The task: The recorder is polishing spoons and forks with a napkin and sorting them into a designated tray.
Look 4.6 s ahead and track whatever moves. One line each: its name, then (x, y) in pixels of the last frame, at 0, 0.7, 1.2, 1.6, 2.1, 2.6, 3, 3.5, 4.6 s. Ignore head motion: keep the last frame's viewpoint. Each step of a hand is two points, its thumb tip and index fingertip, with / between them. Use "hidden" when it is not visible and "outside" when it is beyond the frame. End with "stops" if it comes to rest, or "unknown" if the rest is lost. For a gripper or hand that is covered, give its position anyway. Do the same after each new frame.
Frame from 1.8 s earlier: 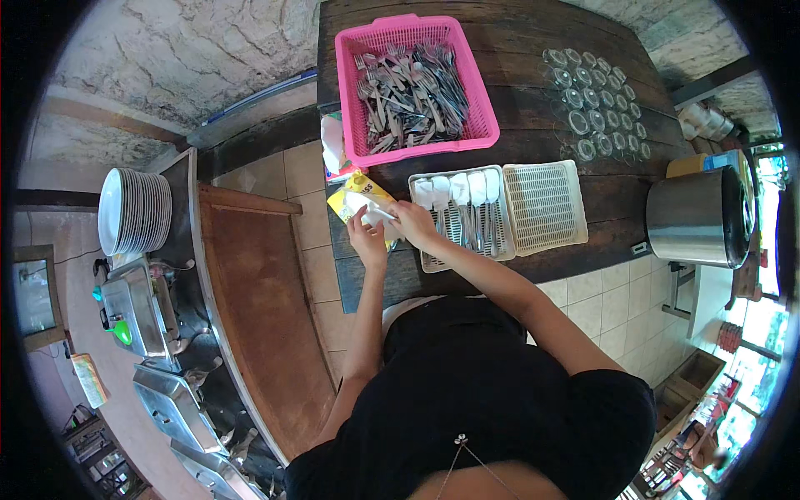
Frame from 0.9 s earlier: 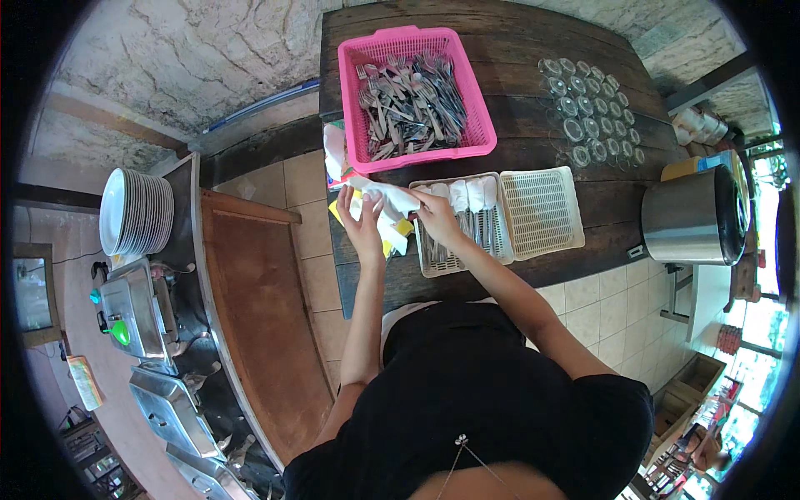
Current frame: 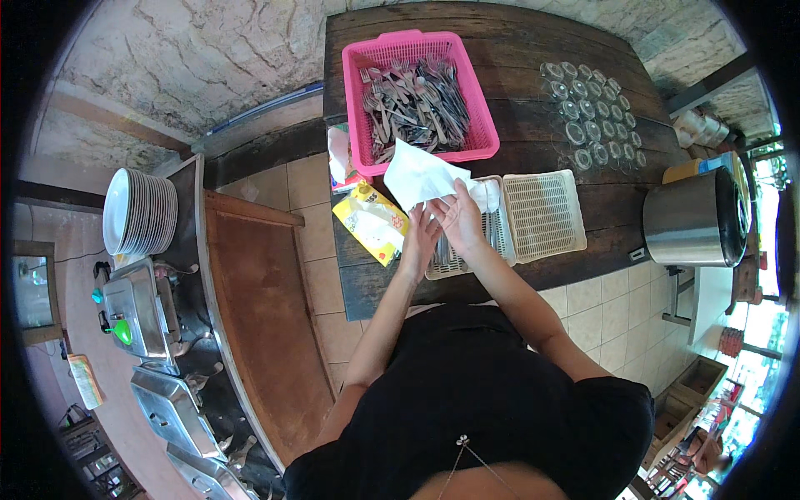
white paper napkin: (421, 176) (442, 179) (418, 182) (428, 189) (459, 185) (397, 193) (391, 199) (389, 203) (377, 182)
left hand: (407, 212)/(427, 200) (373, 227)/(397, 219) (385, 205)/(399, 194) (364, 211)/(377, 200) (398, 217)/(366, 207) (388, 213)/(393, 198) (373, 212)/(381, 197) (327, 224)/(339, 201) (363, 188)/(369, 182)
right hand: (460, 181)/(441, 179) (478, 183)/(459, 183) (472, 188)/(458, 188) (492, 179)/(477, 178) (490, 175)/(473, 163) (422, 207)/(419, 191) (445, 196)/(428, 205) (440, 199)/(436, 202) (420, 120)/(413, 115)

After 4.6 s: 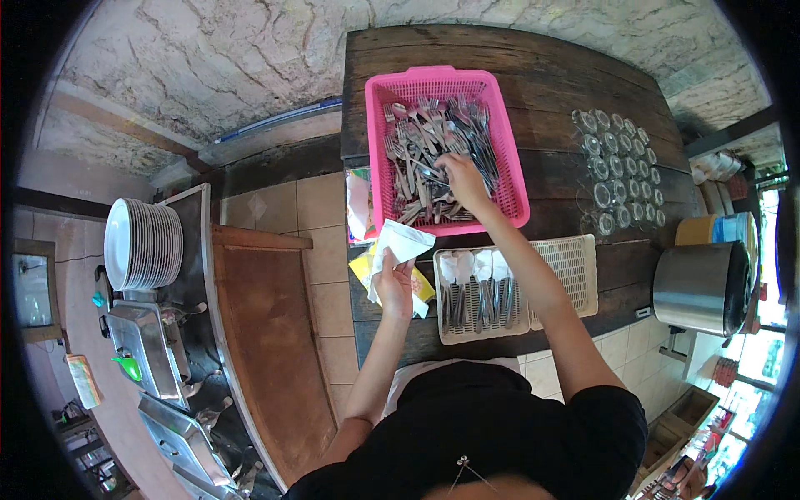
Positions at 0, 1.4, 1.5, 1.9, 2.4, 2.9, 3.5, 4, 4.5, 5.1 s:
white paper napkin: (400, 245) (384, 246) (383, 250) (382, 251) (384, 257) (389, 255) (403, 283) (401, 268) (420, 267) (411, 278)
metal spoon: (435, 175) (406, 267) (405, 270) (403, 271) (401, 274) (420, 271) (425, 283) (415, 276) (425, 277) (426, 278)
metal fork: hidden hidden hidden hidden (482, 159) (437, 291) (437, 308) (416, 273) (425, 274) (426, 275)
left hand: (386, 251)/(391, 242) (403, 256)/(402, 248) (401, 259)/(399, 251) (398, 260)/(394, 253) (394, 262)/(391, 254) (408, 258)/(411, 255) (424, 273)/(420, 263) (408, 270)/(413, 267) (402, 276)/(421, 272) (422, 279)/(427, 264)
right hand: (449, 172)/(441, 167) (406, 228)/(409, 221) (422, 203)/(425, 200) (466, 150)/(470, 139) (483, 152)/(489, 151) (440, 252)/(448, 256) (444, 276)/(457, 273) (429, 293)/(429, 292) (441, 290)/(448, 271) (443, 295)/(441, 275)

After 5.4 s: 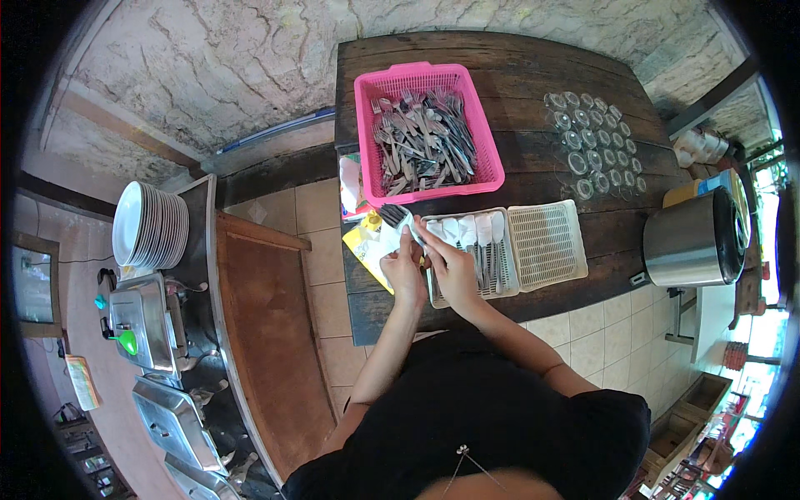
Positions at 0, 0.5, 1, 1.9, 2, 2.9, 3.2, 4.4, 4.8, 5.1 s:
white paper napkin: (396, 232) (407, 244) (439, 232) (435, 224) (447, 222) (425, 249) (415, 241) (415, 252) (427, 240) (436, 239)
metal spoon: (411, 237) (432, 233) (478, 226) (495, 224) (494, 227) (462, 245) (454, 249) hidden hidden hidden
metal fork: (409, 234) (430, 230) (478, 226) (495, 224) (494, 227) (462, 245) (454, 249) hidden hidden hidden
left hand: (406, 229)/(411, 223) (419, 237)/(419, 232) (403, 247)/(373, 221) (402, 237)/(393, 226) (412, 244)/(383, 208) (436, 252)/(445, 235) (409, 221)/(429, 215) (419, 266)/(389, 206) (430, 264)/(424, 250) (455, 275)/(454, 267)
right hand: (427, 250)/(421, 227) (435, 233)/(434, 225) (466, 225)/(465, 215) (484, 234)/(465, 220) (484, 234)/(465, 218) (458, 239)/(443, 223) (450, 258)/(450, 250) (456, 269)/(459, 272) (470, 248)/(471, 253) (472, 236)/(476, 241)

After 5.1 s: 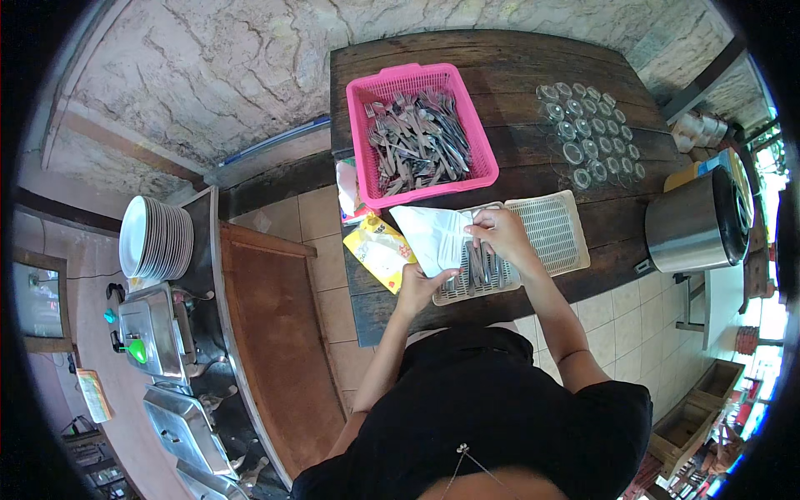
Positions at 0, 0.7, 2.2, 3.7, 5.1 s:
white paper napkin: (432, 236) (423, 246) (411, 240) (437, 239) (493, 230)
metal spoon: hidden (468, 256) hidden hidden (497, 258)
metal fork: hidden (468, 256) hidden hidden (497, 258)
left hand: (454, 272)/(452, 263) (429, 236)/(437, 236) (416, 263)/(415, 255) (438, 260)/(430, 237) (490, 229)/(481, 225)
right hand: (467, 231)/(472, 236) (451, 256)/(456, 249) (447, 259)/(451, 263) (451, 262)/(457, 253) (500, 229)/(505, 224)

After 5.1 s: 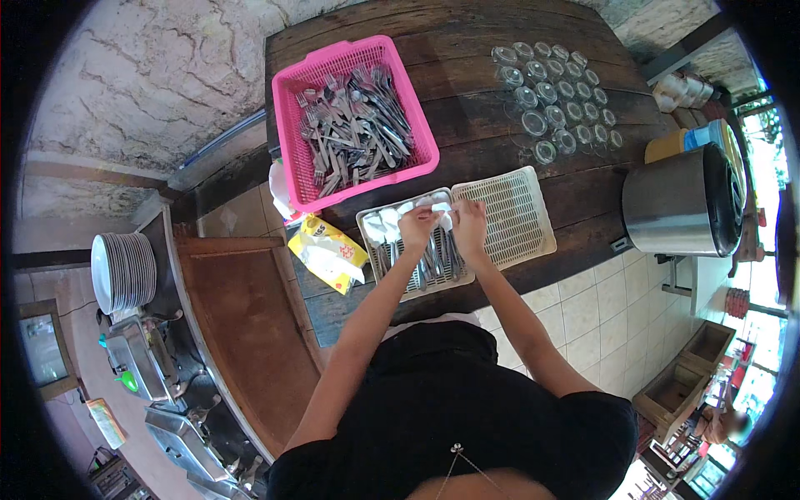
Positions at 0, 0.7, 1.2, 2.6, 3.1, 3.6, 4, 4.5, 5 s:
white paper napkin: (328, 261) (328, 261) (328, 261) (352, 230) (366, 229) (381, 224) (389, 225) (394, 210) (400, 212)
left hand: (441, 214)/(431, 210) (437, 206)/(429, 204) (364, 247)/(359, 238) (340, 249)/(348, 243) (348, 255)/(355, 247) (352, 256)/(360, 248) (368, 266)/(378, 269) (386, 272)/(371, 260) (375, 275)/(375, 270)
right hand: (451, 213)/(457, 208) (449, 210)/(452, 204) (380, 250)/(380, 242) (397, 223)/(367, 227) (389, 217)/(384, 214) (400, 214)/(396, 207) (414, 209)/(407, 200) (427, 197)/(417, 190) (434, 194)/(424, 188)

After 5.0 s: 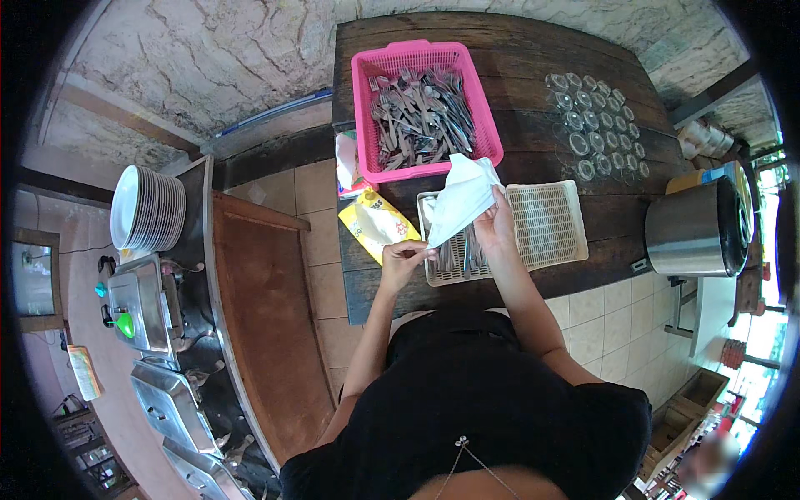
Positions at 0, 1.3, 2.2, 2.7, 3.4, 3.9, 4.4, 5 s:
white paper napkin: (462, 197) (444, 194) (427, 204) (428, 207) (389, 186) (381, 182) stops
metal spoon: hidden hidden hidden hidden hidden (446, 143) (441, 147) (393, 194)
left hand: (431, 252)/(432, 247) (373, 219)/(383, 199) (399, 220)/(414, 207) (408, 215)/(423, 205) (381, 192)/(386, 189) (379, 189)/(381, 186) (372, 184)/(381, 181) (378, 183)/(387, 182)
right hand: (497, 185)/(487, 180) (501, 189)/(484, 177) (472, 201)/(455, 189) (461, 201)/(442, 191) (444, 144)/(448, 139) (448, 159)/(456, 155) (457, 163)/(455, 171) (416, 210)/(419, 216)

